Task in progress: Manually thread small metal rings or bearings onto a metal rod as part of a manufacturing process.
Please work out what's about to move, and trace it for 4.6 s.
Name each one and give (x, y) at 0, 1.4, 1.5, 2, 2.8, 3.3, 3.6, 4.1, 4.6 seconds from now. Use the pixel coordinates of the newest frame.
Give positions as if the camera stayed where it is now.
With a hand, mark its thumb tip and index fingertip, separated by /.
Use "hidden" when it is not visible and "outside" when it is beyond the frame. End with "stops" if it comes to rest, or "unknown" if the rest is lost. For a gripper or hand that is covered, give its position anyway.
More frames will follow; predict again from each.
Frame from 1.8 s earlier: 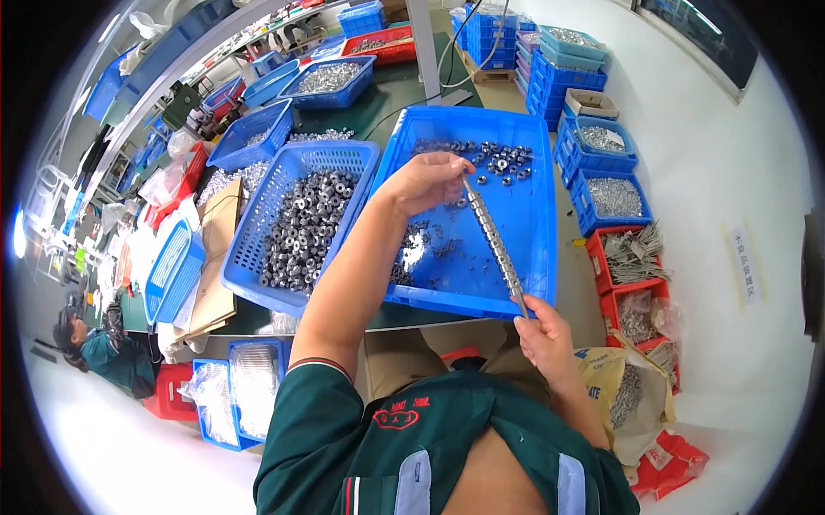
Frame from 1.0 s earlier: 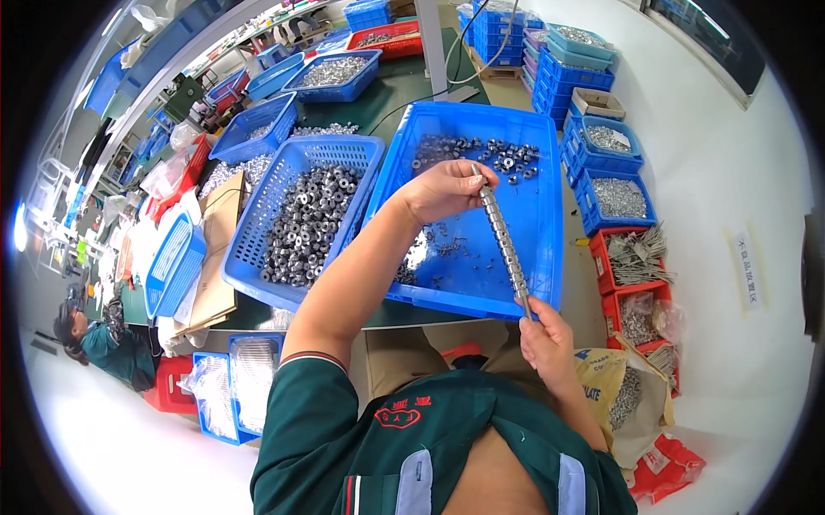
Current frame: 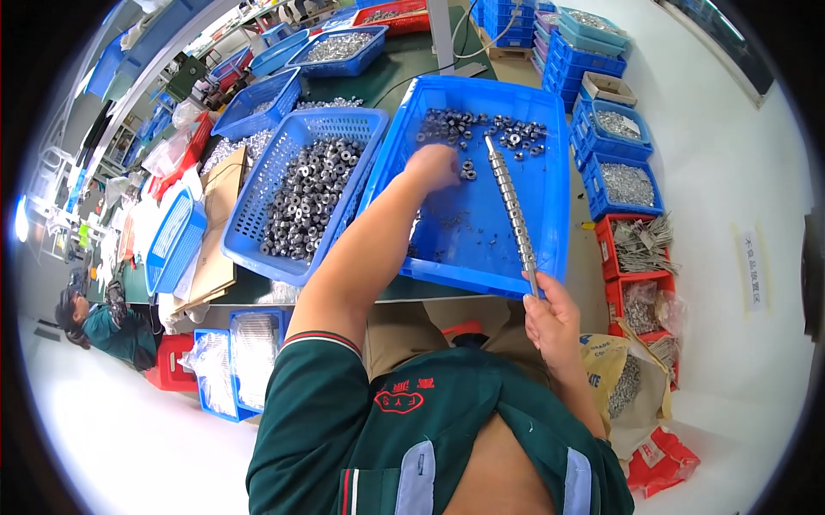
long metal rod: (514, 216) (510, 219) (507, 217) (376, 173) (465, 186) (528, 218) (525, 217) (519, 219) (515, 226)
stack of metal rings: (513, 210) (508, 215) (503, 207) (324, 140) hidden hidden hidden hidden hidden
small metal ring: hidden hidden hidden hidden hidden hidden (467, 174) (483, 142) (477, 143)
left hand: (454, 182)/(452, 168) (469, 146)/(481, 123) (448, 127)/(460, 99) (386, 176)/(391, 166) (316, 177)/(328, 159) (472, 175)/(475, 167) (461, 178)/(460, 174) (474, 138)/(488, 135) (471, 134)/(484, 148)
right hand: (529, 300)/(525, 273) (526, 302)/(523, 277) (525, 298)/(521, 272) (378, 178)/(382, 187) (503, 269)/(500, 278) (539, 295)/(535, 301) (539, 296)/(534, 303) (538, 299)/(532, 305) (538, 307)/(531, 306)

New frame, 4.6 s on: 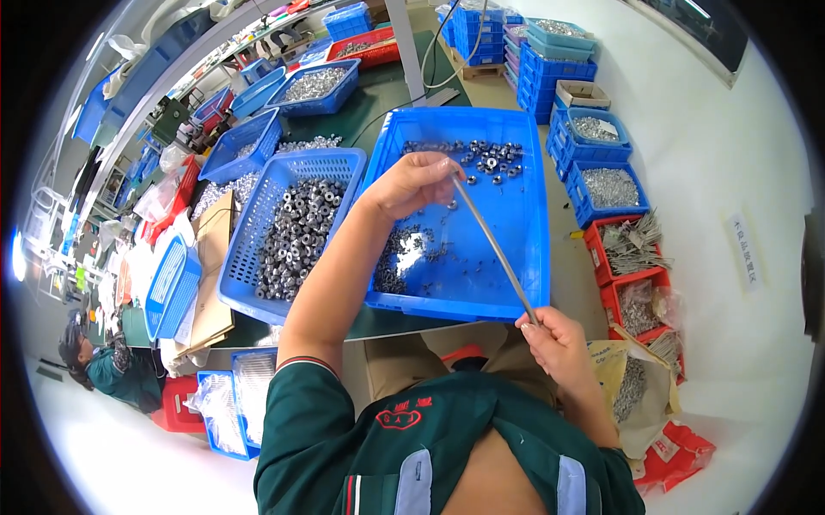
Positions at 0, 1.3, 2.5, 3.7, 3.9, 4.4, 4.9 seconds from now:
long metal rod: (498, 251) (481, 234) (508, 247) (496, 246) (496, 251) (505, 230) (504, 244)
small metal ring: (452, 174) (446, 152) (515, 264) (508, 269) (508, 275) (513, 252) (512, 267)
small metal ring: hidden hidden (451, 203) (459, 171) (457, 175) (509, 243) (510, 258)
left hand: (446, 165)/(460, 177) (435, 141)/(455, 155) (448, 200)/(448, 192) (454, 164)/(461, 170) (457, 168)/(464, 173) (489, 237)/(505, 227) (447, 198)/(449, 192)
right hand: (527, 327)/(521, 327) (500, 308)/(493, 310) (524, 319)/(517, 297) (522, 323)/(511, 300) (520, 329)/(510, 306) (519, 312)/(512, 286) (520, 323)/(515, 298)

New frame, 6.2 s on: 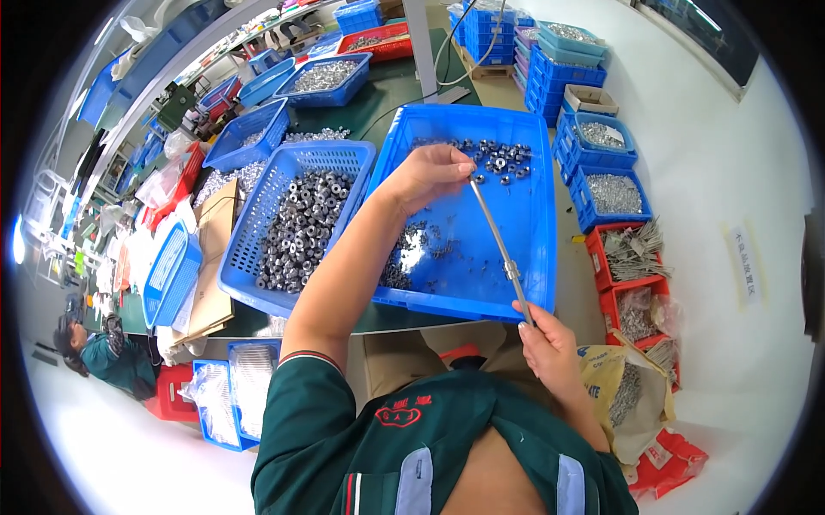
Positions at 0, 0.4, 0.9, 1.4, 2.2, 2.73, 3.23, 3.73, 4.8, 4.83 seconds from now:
long metal rod: (504, 254) (504, 243) (506, 233) (509, 242) (509, 245) (513, 243) (510, 249) (507, 245) (517, 240) (518, 240)
small metal ring: (467, 171) (479, 181) (509, 243) (513, 252) (513, 255) (516, 254) (513, 256) (510, 256) hidden hidden
small metal ring: hidden hidden hidden hidden hidden (477, 224) (464, 164) (473, 167) (519, 244) (519, 243)
left hand: (468, 165)/(470, 167) (478, 177)/(488, 182) (507, 234)/(518, 231) (437, 165)/(435, 161) (475, 235)/(485, 224) (463, 237)/(471, 228) (460, 155)/(470, 157) (471, 165)/(479, 163) (469, 224)/(485, 219) (470, 224)/(484, 219)
right hand: (526, 328)/(517, 304) (524, 324)/(512, 300) (519, 313)/(510, 288) (524, 319)/(515, 296) (521, 323)/(517, 299) (524, 322)/(520, 296) (524, 323)/(518, 300) (523, 321)/(517, 300) (527, 321)/(524, 294) (527, 321)/(524, 294)

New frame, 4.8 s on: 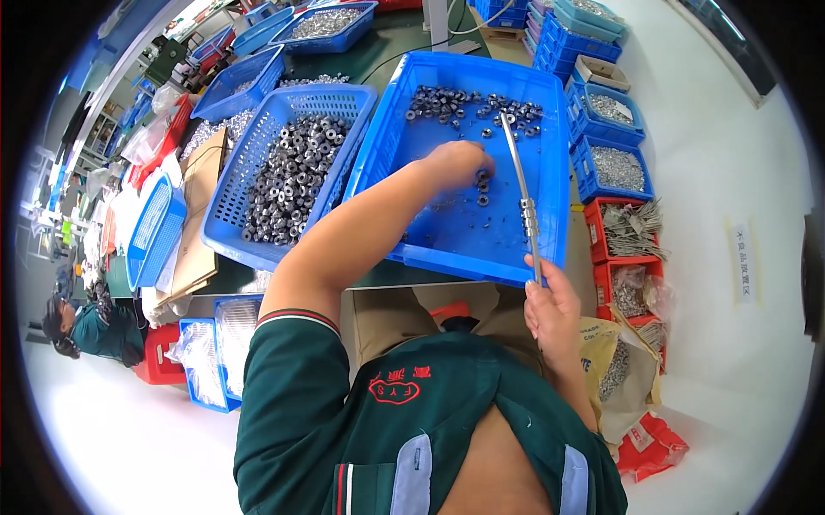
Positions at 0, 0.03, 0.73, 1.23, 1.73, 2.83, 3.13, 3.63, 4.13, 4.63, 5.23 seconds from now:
small metal ring: (482, 176) (483, 176) (482, 115) (495, 120) (494, 124) (529, 171) hidden hidden hidden hidden hidden
small metal ring: (483, 187) (483, 187) (483, 187) (483, 187) (483, 187) (483, 187) (485, 186) (495, 147) (493, 120) (518, 161) (534, 189)
left hand: (472, 179)/(489, 176) (472, 180)/(488, 175) (475, 102)/(478, 105) (484, 113)/(496, 115) (489, 121)/(502, 124) (518, 164)/(530, 168) (488, 189)/(493, 183) (500, 143)/(491, 147) (487, 108)/(498, 115) (515, 148)/(517, 155) (492, 202)/(493, 193)

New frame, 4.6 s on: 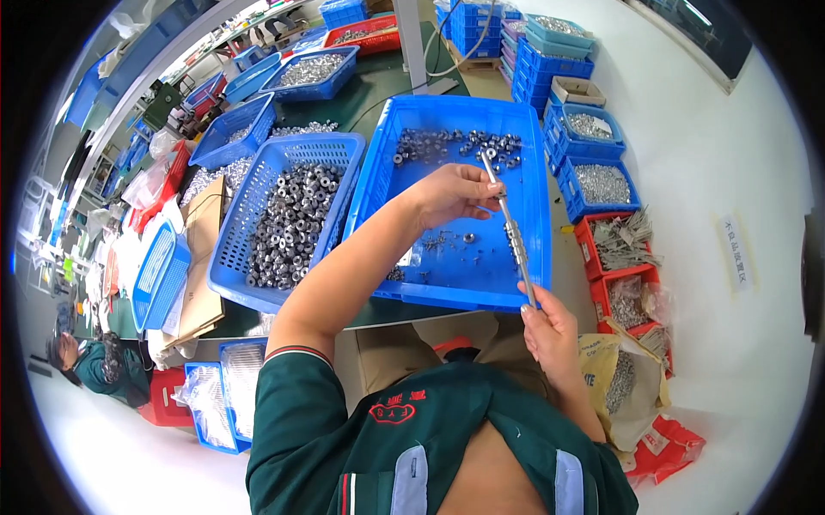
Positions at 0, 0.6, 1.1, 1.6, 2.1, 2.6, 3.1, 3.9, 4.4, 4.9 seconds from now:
long metal rod: (513, 233) (521, 232) (519, 236) (509, 235) (504, 236) (516, 231) (489, 243) (489, 246) (490, 242) (494, 240)
small metal ring: (499, 193) (516, 218) hidden hidden hidden hidden hidden hidden hidden hidden
small metal ring: (469, 237) (479, 224) (483, 176) (471, 156) (471, 170) (509, 212) hidden hidden hidden hidden
handful of metal rings: hidden hidden (497, 147) (497, 147) (497, 147) (497, 147) (504, 143) (503, 149) (491, 172) (461, 215)
left hand: (495, 182)/(498, 188) (480, 234)/(480, 226) (482, 181)/(486, 182) (470, 151)/(475, 157) (477, 168)/(480, 171) (473, 173)/(475, 166) (514, 154)/(515, 140) (515, 158)/(514, 148) (502, 180)/(499, 173) (471, 222)/(473, 209)
right hand: (524, 312)/(519, 286) (532, 311)/(526, 286) (529, 314)/(526, 288) (527, 315)/(523, 288) (528, 314)/(522, 288) (527, 312)/(524, 287) (517, 327)/(511, 303) (515, 330)/(512, 304) (515, 328)/(513, 300) (515, 322)/(514, 295)

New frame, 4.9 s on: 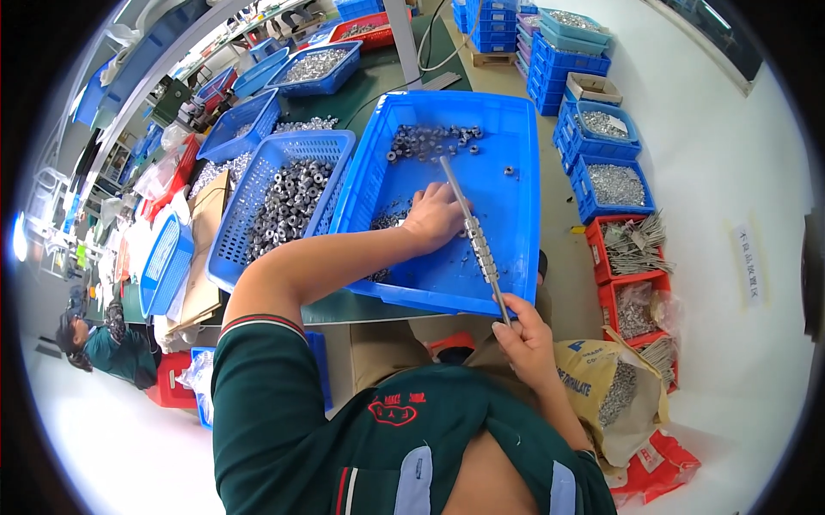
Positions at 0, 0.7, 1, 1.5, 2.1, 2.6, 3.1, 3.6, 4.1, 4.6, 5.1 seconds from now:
long metal rod: (480, 242) (476, 244) (482, 235) (488, 235) (489, 226) (493, 234) (488, 235) (482, 242) stops
small metal ring: (508, 170) (504, 169) (469, 136) (450, 153) (473, 187) (483, 204) (476, 206) hidden hidden hidden hidden
small metal ring: hidden hidden hidden hidden hidden hidden hidden (435, 150) (441, 156) (446, 168) (468, 208)
left hand: (464, 221)/(467, 208) (493, 177)/(498, 174) (466, 134)/(468, 141) (441, 149)/(450, 151) (464, 173)/(479, 177) (435, 164)/(437, 157) (422, 190)/(424, 185) (426, 145)/(437, 145) (438, 151)/(448, 155) (441, 161)/(455, 159) (464, 201)/(476, 199)

